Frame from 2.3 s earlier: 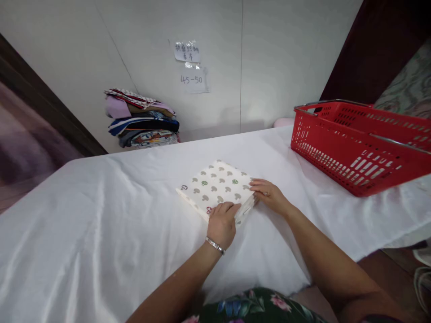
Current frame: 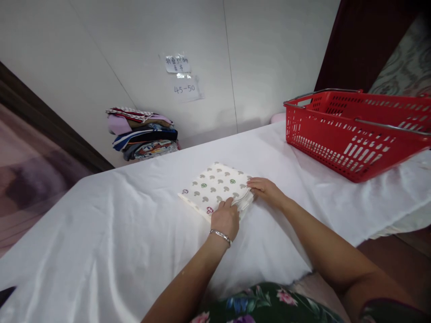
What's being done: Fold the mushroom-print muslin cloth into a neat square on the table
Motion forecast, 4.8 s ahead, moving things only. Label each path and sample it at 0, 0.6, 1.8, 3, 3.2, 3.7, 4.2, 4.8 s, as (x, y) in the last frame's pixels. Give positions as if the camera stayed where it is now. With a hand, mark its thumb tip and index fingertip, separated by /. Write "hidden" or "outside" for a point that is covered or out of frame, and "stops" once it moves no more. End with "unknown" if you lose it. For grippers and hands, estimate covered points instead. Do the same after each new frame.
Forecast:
left hand: (237, 213)/(237, 211) (235, 211)/(237, 212) (232, 208)/(235, 209) (234, 209)/(239, 210) (235, 211)/(242, 205) (234, 212)/(242, 200) (231, 210)/(239, 203) (235, 209)/(239, 212)
right hand: (251, 189)/(244, 188) (251, 189)/(244, 188) (252, 193)/(245, 187) (252, 189)/(247, 192) (254, 190)/(248, 193) stops

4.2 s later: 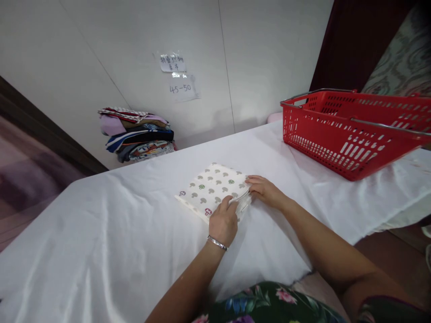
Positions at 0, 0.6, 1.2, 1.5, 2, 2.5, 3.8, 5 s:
folded mushroom-print muslin cloth: (214, 191) (214, 191) (214, 192) (215, 192) (216, 192) (218, 193) (222, 198) (193, 195)
left hand: (230, 212)/(238, 205) (234, 211)/(238, 213) (234, 211)/(236, 214) (235, 212)/(238, 213) (241, 218)/(240, 218) (253, 231)/(241, 206) (187, 197)/(180, 195) (170, 225)/(169, 214)
right hand: (251, 192)/(249, 196) (251, 190)/(250, 195) (251, 192)/(251, 197) (252, 192)/(246, 191) (252, 194)/(247, 193) (254, 192)/(251, 191) (235, 182)/(241, 181) (214, 208)/(206, 198)

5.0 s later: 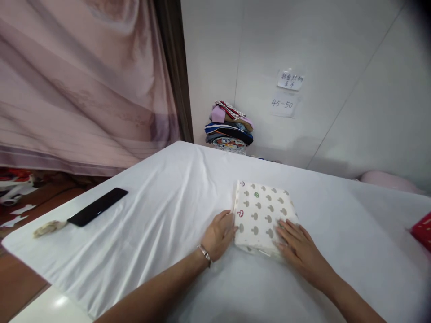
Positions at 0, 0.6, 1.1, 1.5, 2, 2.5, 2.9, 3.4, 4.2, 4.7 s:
folded mushroom-print muslin cloth: (265, 215) (260, 219) (256, 219) (256, 218) (256, 218) (255, 219) (256, 220) (261, 216) stops
left hand: (234, 228)/(235, 215) (238, 229)/(237, 216) (239, 232)/(239, 218) (239, 232)/(238, 218) (238, 232)/(238, 217) (238, 232)/(240, 215) (239, 230)/(241, 216) (240, 231)/(239, 217) (246, 243)/(250, 235) (243, 240)/(249, 234)
right hand: (281, 247)/(274, 228) (242, 186)/(241, 182) (239, 178)/(244, 186) (235, 176)/(245, 185) (236, 176)/(243, 187) (233, 175)/(240, 186) (240, 175)/(241, 181) (243, 211)/(242, 203) (307, 246)/(311, 256) (307, 244)/(309, 252)

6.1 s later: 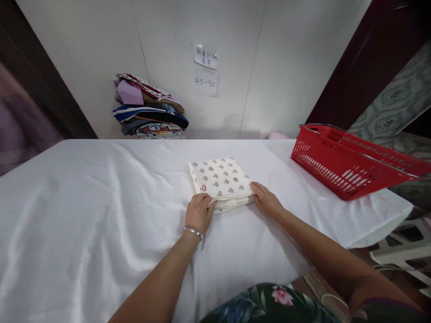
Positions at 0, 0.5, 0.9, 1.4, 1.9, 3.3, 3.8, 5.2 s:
left hand: (214, 202)/(215, 202) (216, 204)/(215, 201) (216, 203)/(215, 202) (212, 208)/(218, 203) (215, 209)/(218, 202) (229, 200)/(229, 200) stops
right hand: (256, 195)/(249, 184) (252, 196)/(250, 183) (259, 194)/(252, 182) (258, 193)/(251, 185) (258, 196)/(251, 185) (251, 194)/(246, 195) stops

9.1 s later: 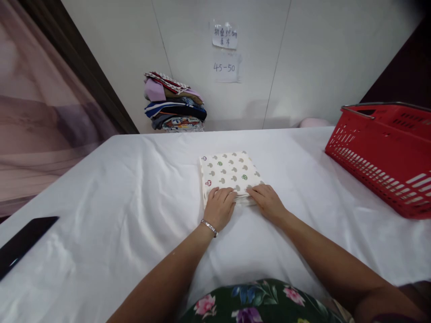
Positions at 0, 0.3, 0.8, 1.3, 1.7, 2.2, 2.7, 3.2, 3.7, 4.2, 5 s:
folded mushroom-print muslin cloth: (230, 176) (229, 176) (230, 177) (229, 179) (226, 181) (228, 181) (232, 182) (232, 183) (222, 187) (216, 186) (216, 187)
left hand: (233, 202)/(237, 196) (232, 200)/(237, 198) (232, 202)/(235, 202) (231, 205)/(232, 207) (231, 206)/(232, 209) (232, 203)/(232, 201) (207, 190)/(193, 181) (208, 192)/(196, 182) (191, 190)/(187, 186) (188, 198)/(183, 202) (191, 199)/(185, 205)
right hand: (255, 196)/(246, 191) (256, 197)/(248, 194) (255, 200)/(247, 199) (253, 203)/(246, 202) (242, 187)/(240, 176) (245, 180)/(246, 173) (247, 174)/(257, 166) (247, 176)/(251, 171) (240, 185)/(244, 171) (194, 209)/(192, 207) (198, 212)/(191, 208)

